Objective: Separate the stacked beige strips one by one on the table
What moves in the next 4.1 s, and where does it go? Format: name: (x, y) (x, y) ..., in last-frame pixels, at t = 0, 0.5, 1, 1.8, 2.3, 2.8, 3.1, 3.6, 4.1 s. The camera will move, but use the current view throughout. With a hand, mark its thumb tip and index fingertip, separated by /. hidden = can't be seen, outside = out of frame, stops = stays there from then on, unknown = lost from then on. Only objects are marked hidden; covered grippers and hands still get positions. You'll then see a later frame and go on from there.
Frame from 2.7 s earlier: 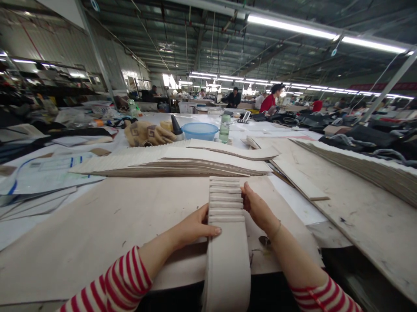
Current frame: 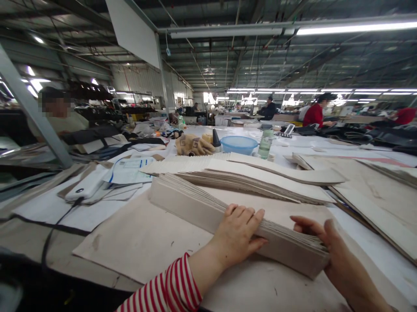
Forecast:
stack of long beige strips: (235, 224) (231, 223) (244, 222) (250, 228) (247, 224) (245, 241) (246, 224) (255, 224) (250, 230)
left hand: (269, 246)/(265, 214) (257, 238)/(253, 213) (219, 215)/(214, 202) (214, 214)/(213, 200) (177, 211)/(197, 217) (188, 213)/(195, 214) (181, 205)/(174, 201) (155, 212)/(150, 203) (164, 218)/(174, 213)
right hand: (327, 218)/(298, 218) (290, 245)/(290, 234) (311, 249)/(321, 243) (231, 222)/(232, 221) (238, 225)/(239, 220) (260, 250)/(242, 219) (248, 215)/(248, 209) (262, 221)/(257, 205) (204, 234)/(203, 206)

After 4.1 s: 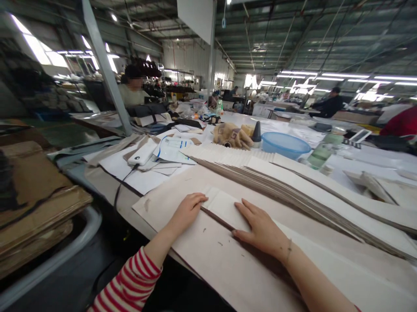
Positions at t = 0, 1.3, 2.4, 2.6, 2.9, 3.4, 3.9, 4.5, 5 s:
right hand: (236, 232)/(237, 203) (229, 225)/(229, 205) (235, 225)/(234, 204) (237, 227)/(236, 205) (237, 227)/(236, 205) (233, 231)/(234, 204) (239, 230)/(237, 206) (239, 230)/(237, 205) (241, 232)/(238, 206)

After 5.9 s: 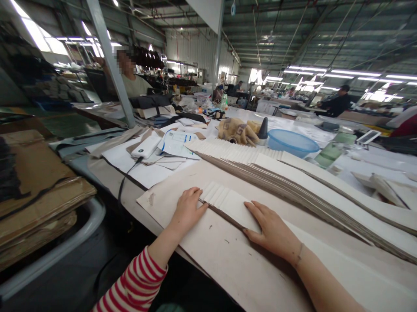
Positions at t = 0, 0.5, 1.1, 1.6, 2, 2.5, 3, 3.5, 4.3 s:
stack of long beige strips: (298, 243) (300, 243) (299, 243) (299, 243) (298, 244) (300, 247) (306, 252) stops
left hand: (206, 203)/(204, 192) (203, 198)/(206, 192) (209, 194)/(206, 199) (210, 197)/(208, 192) (208, 194)/(207, 191) (201, 186)/(201, 186) (202, 188)/(199, 191) (204, 191)/(198, 195) (229, 213)/(229, 218)
right hand: (247, 229)/(246, 204) (247, 231)/(246, 203) (252, 234)/(249, 205) (257, 236)/(252, 207) stops

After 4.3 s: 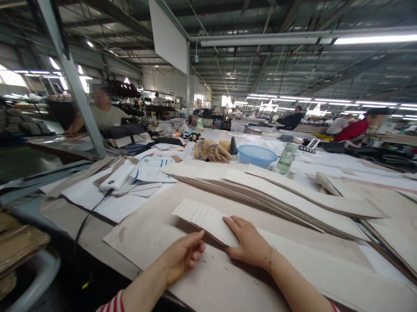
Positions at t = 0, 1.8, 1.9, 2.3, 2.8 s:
stack of long beige strips: (274, 251) (228, 159) (228, 165) (227, 163) (220, 162)
left hand: (203, 231)/(204, 237) (197, 151)/(198, 152) (196, 151)/(195, 151) (223, 160)/(223, 159) (231, 164)/(228, 166)
right hand: (231, 252)/(225, 219) (263, 169)/(251, 161) (255, 171)/(244, 166) (254, 170)/(243, 166) (255, 177)/(253, 172)

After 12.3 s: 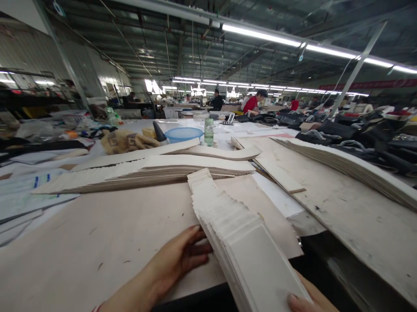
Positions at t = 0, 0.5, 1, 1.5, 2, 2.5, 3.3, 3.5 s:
stack of long beige strips: (244, 251) (246, 250) (235, 240) (232, 237) (231, 234) (230, 233) (233, 238) (233, 238)
left hand: (198, 223)/(206, 225) (203, 196)/(217, 194) (203, 171)/(198, 166) (268, 274)/(278, 254) (261, 269)/(269, 264) (263, 274)/(270, 270) (229, 223)/(236, 200) (225, 225)/(236, 205)

